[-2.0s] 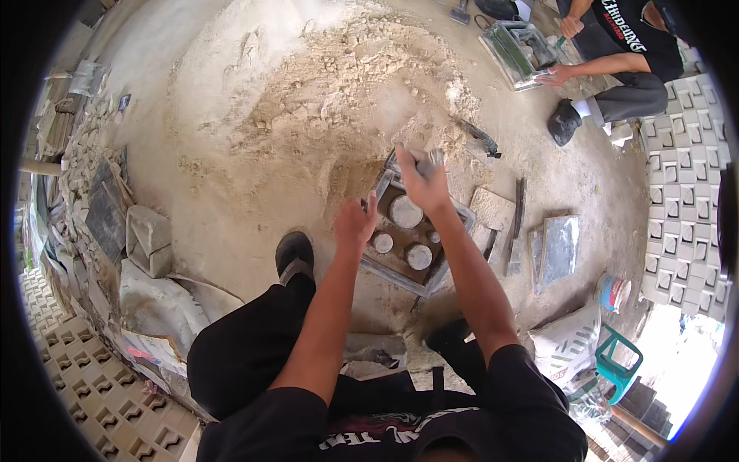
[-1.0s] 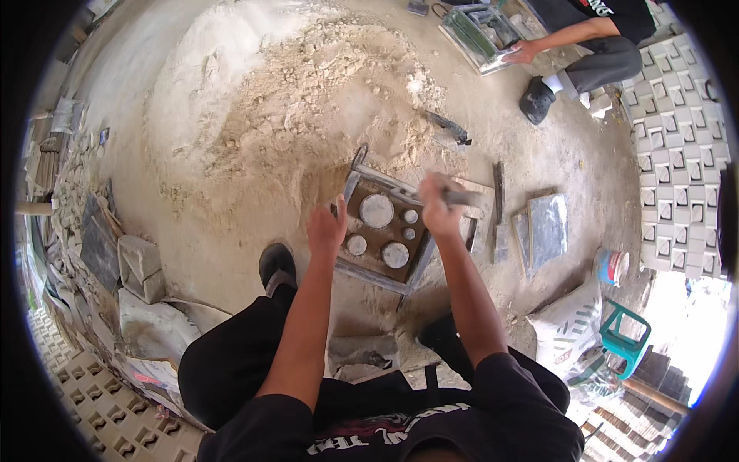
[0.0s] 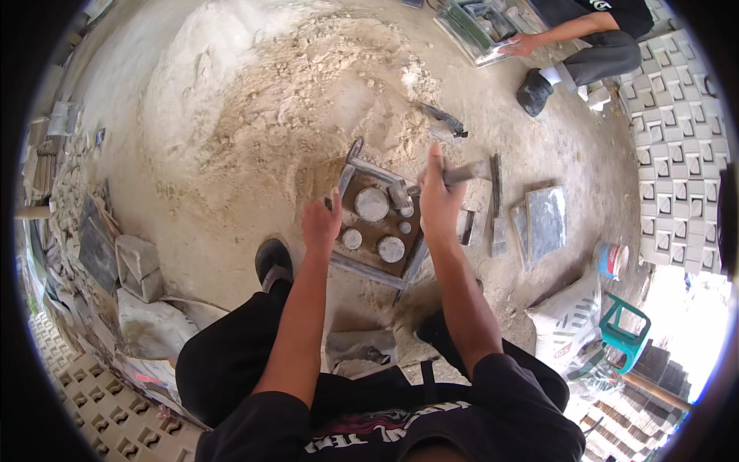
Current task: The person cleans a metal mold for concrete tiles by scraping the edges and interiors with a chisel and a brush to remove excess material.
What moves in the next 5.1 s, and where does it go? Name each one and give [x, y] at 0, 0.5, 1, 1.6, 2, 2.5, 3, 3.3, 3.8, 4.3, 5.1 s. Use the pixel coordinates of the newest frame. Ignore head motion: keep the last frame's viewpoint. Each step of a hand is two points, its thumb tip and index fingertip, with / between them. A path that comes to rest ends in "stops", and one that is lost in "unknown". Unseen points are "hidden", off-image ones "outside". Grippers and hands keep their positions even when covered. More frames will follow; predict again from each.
metal hammer: [436, 182] [427, 220] [414, 235] [405, 259] [389, 275] [392, 244] [390, 210] [385, 201] [391, 167] [395, 147] [362, 229]
left hand: [336, 192]/[328, 205] [339, 191]/[329, 207] [339, 188]/[329, 199] [308, 205]/[313, 216] [314, 202]/[316, 213] [315, 202]/[316, 214] [315, 203]/[317, 217] [316, 202]/[317, 217] [316, 203]/[316, 218] [316, 205]/[318, 216] [297, 209]/[308, 216]
right hand: [429, 153]/[425, 185] [424, 195]/[413, 223] [422, 207]/[407, 235] [407, 229]/[396, 258] [391, 245]/[387, 266] [387, 228]/[389, 247] [373, 180]/[371, 214] [379, 164]/[373, 198] [371, 140]/[374, 176] [381, 125]/[377, 158] [346, 198]/[346, 225]

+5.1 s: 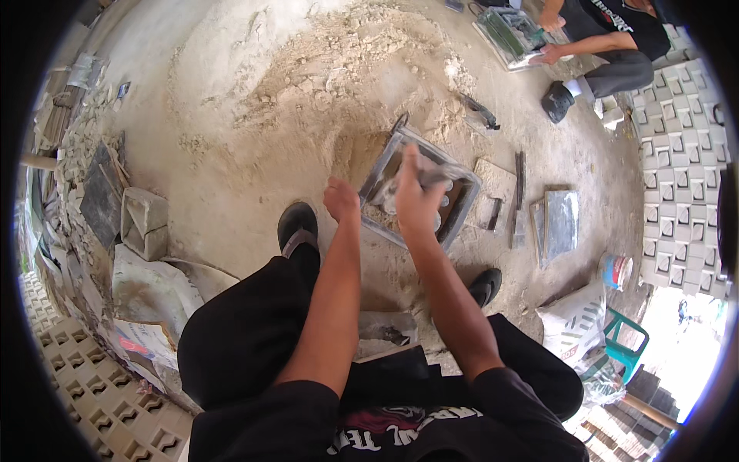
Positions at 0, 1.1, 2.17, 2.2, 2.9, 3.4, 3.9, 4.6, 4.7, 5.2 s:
metal hammer: [416, 185] [426, 200] [449, 166] [447, 168] [446, 183] [440, 202] [451, 235] [461, 245] [448, 247] [438, 183]
left hand: [333, 175]/[340, 187] [343, 172]/[348, 184] [345, 166]/[347, 182] [345, 167]/[347, 182] [343, 167]/[344, 182] [345, 168]/[347, 183] [346, 167]/[348, 180] [347, 166]/[348, 177] [347, 166]/[349, 175] [338, 166]/[343, 173]
right hand: [405, 152]/[400, 180] [430, 170]/[421, 203] [443, 152]/[452, 175] [440, 157]/[449, 179] [433, 168]/[436, 190] [439, 172]/[436, 202] [447, 209]/[446, 236] [438, 237]/[448, 245] [431, 239]/[440, 246] [427, 176]/[424, 189]

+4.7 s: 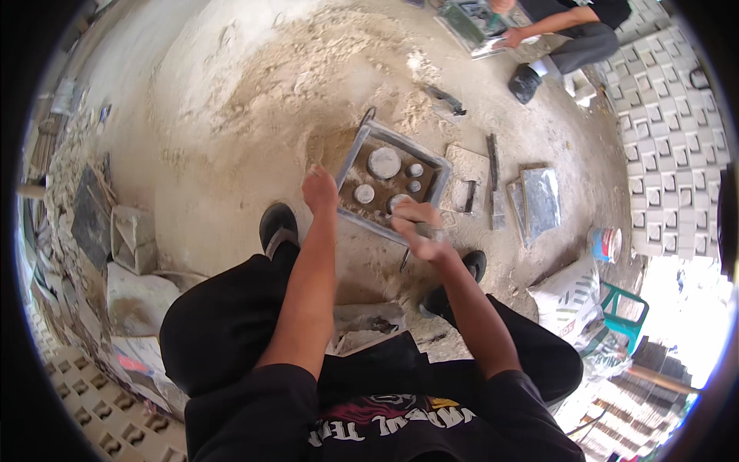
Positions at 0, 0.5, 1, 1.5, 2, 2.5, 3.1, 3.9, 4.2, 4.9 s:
metal hammer: [416, 226] [399, 167] [384, 186] [406, 212] [410, 216] [393, 202] [370, 191] [389, 161] [386, 146] [376, 136]
left hand: [316, 167]/[320, 176] [308, 167]/[315, 176] [346, 158]/[328, 156] [382, 159]/[363, 138] [384, 143]/[355, 120] [374, 130]/[347, 110] [369, 137]/[344, 119] [363, 120]/[346, 103] [349, 106]/[342, 95] [340, 91]/[328, 80]
right hand: [398, 221]/[409, 227] [386, 161]/[386, 174] [368, 187]/[372, 190] [385, 201]/[392, 206] [398, 196]/[400, 220] [373, 182]/[373, 200] [359, 159]/[360, 185] [386, 132]/[377, 155] [382, 121]/[372, 139] [365, 111]/[366, 135]

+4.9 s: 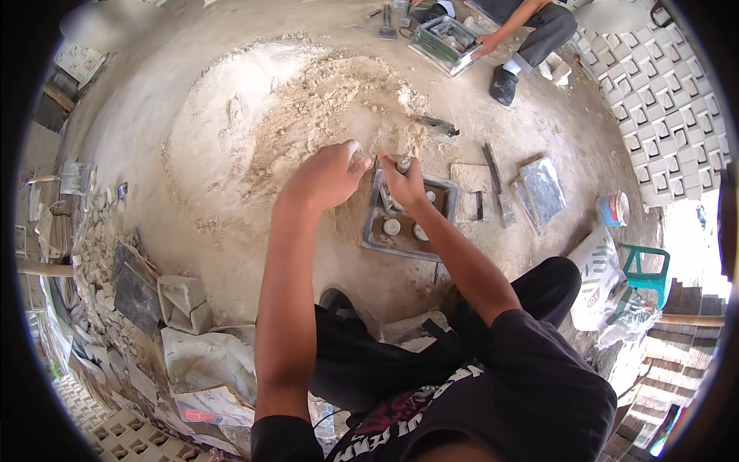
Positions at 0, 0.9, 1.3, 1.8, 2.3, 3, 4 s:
metal hammer: [397, 178] [423, 199] [442, 196] [452, 199] [462, 197] [419, 193] [431, 206]
left hand: [369, 158]/[354, 145] [353, 164]/[350, 154] [336, 179]/[323, 167] [361, 180]/[346, 165] [404, 207]/[383, 188] [372, 230]/[358, 218] [372, 224]/[366, 219]
right hand: [384, 158]/[389, 178] [408, 207]/[409, 199] [428, 191]/[435, 202] [440, 178]/[433, 191] [449, 182]/[442, 187] [409, 187]/[407, 191] [417, 192]/[418, 201]

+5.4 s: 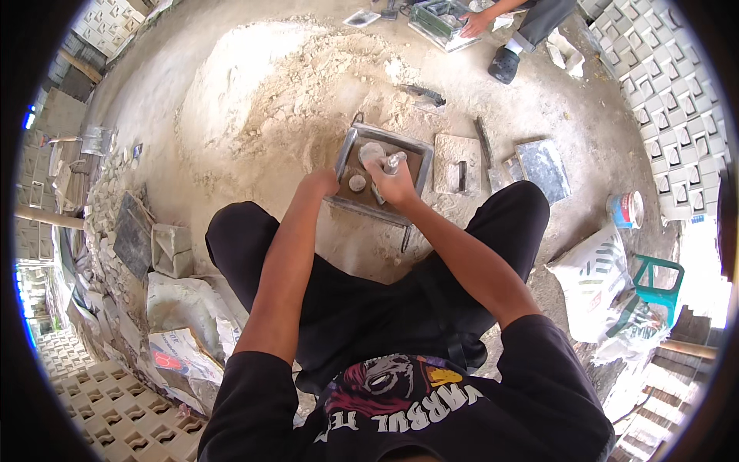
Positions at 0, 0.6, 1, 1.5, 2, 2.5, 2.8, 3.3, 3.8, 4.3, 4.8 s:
metal hammer: [388, 171] [379, 171] [371, 173] [345, 178] [344, 159] [367, 134] [413, 133] [411, 135] [410, 145] [408, 155] [390, 150]
left hand: [330, 183]/[329, 182] [329, 188]/[328, 187] [328, 188]/[328, 185] [329, 182]/[328, 181] [311, 151]/[323, 172] [326, 149]/[330, 164] [360, 146]/[353, 152] [375, 154]/[365, 150] [360, 165]/[357, 153] [357, 165]/[350, 153] [348, 173]/[338, 167]
right hand: [367, 151]/[372, 160] [354, 169]/[359, 166] [347, 174]/[354, 173] [332, 175]/[339, 187] [325, 143]/[335, 161] [362, 96]/[366, 112] [410, 98]/[412, 117] [403, 103]/[403, 130] [393, 122]/[399, 141] [386, 156]/[393, 161] [381, 134]/[384, 143]

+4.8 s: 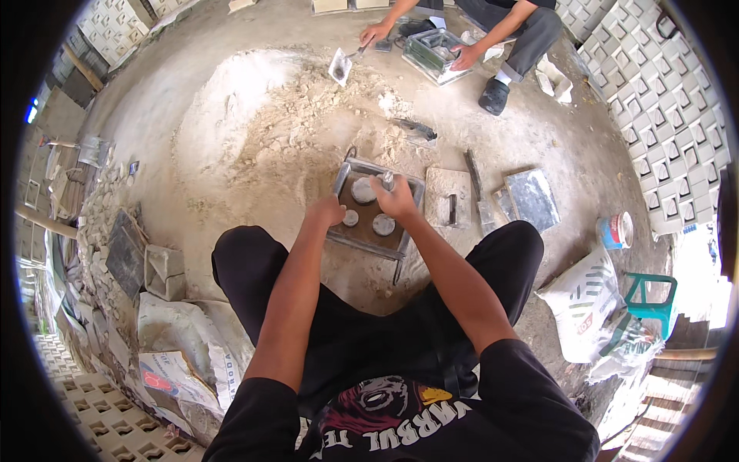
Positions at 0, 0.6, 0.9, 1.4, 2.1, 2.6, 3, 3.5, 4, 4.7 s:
metal hammer: [386, 185] [404, 165] [401, 165] [389, 172] [382, 165] [394, 172] [399, 183] [400, 186] [400, 194] [440, 183]
left hand: [344, 206]/[334, 199] [345, 199]/[335, 190] [348, 195]/[336, 188] [354, 190]/[339, 188] [351, 195]/[333, 189] [352, 198]/[332, 187] [359, 199]/[343, 186] [362, 200]/[347, 184] [363, 203]/[349, 187] [382, 198]/[375, 176]
right hand: [377, 170]/[380, 178] [398, 136]/[400, 162] [392, 136]/[392, 157] [377, 155]/[381, 170] [366, 147]/[377, 153] [376, 163]/[386, 179] [388, 163]/[392, 179] [383, 166]/[390, 182] [385, 193]/[390, 188] [453, 142]/[446, 173]

